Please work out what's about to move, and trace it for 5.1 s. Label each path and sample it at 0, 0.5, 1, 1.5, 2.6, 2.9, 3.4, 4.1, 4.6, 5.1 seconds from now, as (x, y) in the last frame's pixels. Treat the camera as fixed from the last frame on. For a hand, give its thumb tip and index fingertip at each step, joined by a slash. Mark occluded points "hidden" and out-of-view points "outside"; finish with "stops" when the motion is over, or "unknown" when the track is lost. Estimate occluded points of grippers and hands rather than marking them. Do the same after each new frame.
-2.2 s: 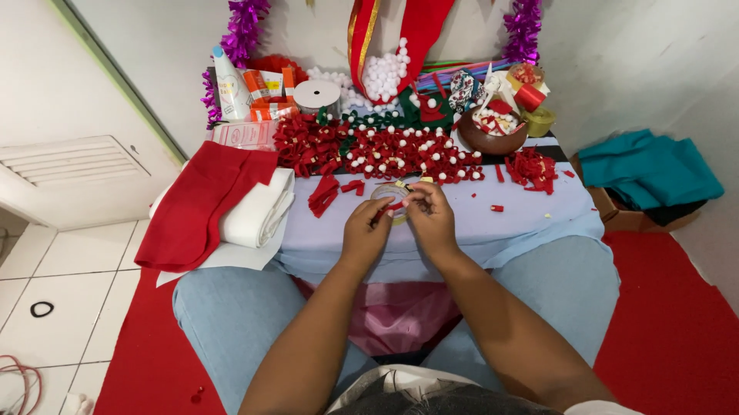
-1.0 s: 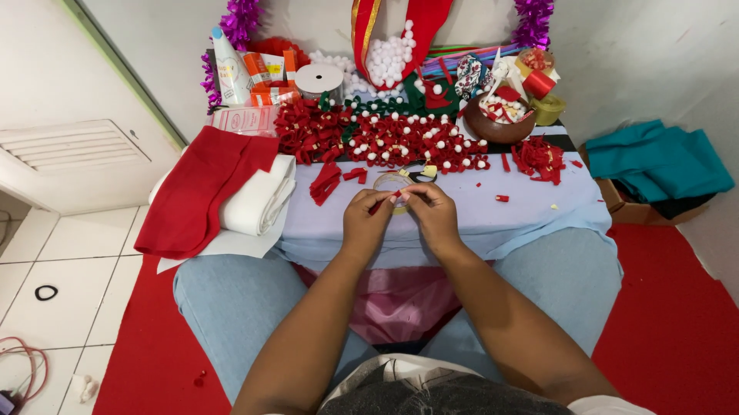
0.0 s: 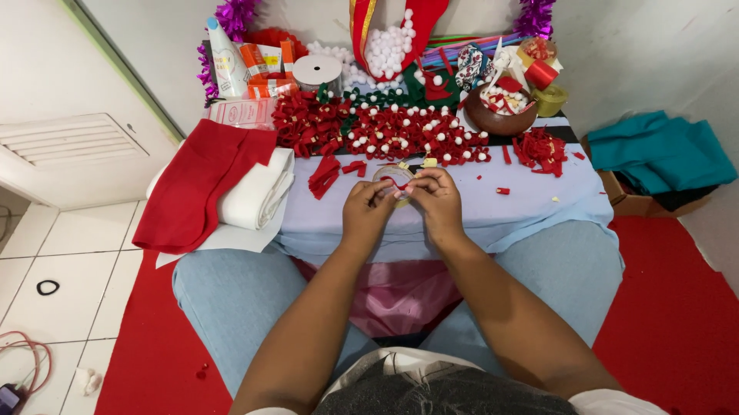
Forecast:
right hand: (404, 188)/(418, 174) (406, 191)/(418, 180) (402, 191)/(414, 176) (399, 195)/(416, 164) (402, 193)/(416, 167) (402, 192)/(415, 166) (400, 189)/(401, 183) (398, 190)/(397, 187) stops

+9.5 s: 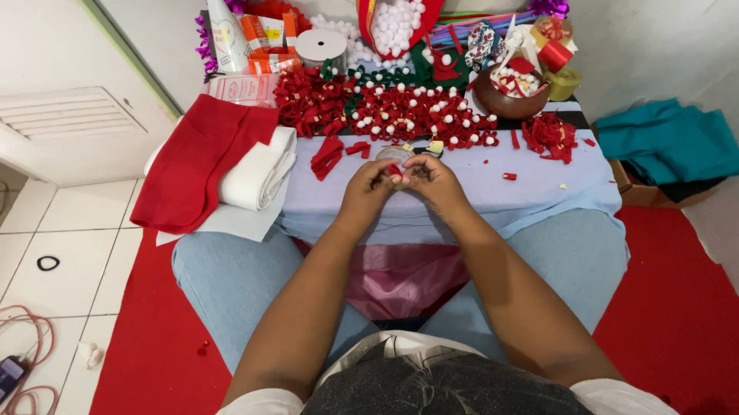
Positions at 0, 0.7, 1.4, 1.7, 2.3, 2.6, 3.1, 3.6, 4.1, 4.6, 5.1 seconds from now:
small red felt strip: (396, 171) (402, 186) (392, 172) (394, 172) (395, 173) (395, 173) (390, 169) (366, 175) stops
left hand: (400, 180)/(398, 162) (407, 198)/(405, 184) (399, 179)/(394, 169) (400, 180)/(395, 169) (396, 175)/(393, 169) (395, 175)/(393, 169) (386, 171)/(388, 167) (339, 151)/(340, 149) (320, 160)/(314, 155) (325, 153)/(328, 148) (324, 149)/(323, 148)
right hand: (397, 181)/(402, 164) (402, 199)/(410, 141) (396, 185)/(403, 174) (398, 181)/(402, 175) (398, 180)/(399, 176) (397, 180)/(399, 178) (399, 177)/(402, 173) (410, 173)/(401, 180) (389, 187)/(392, 191) stops

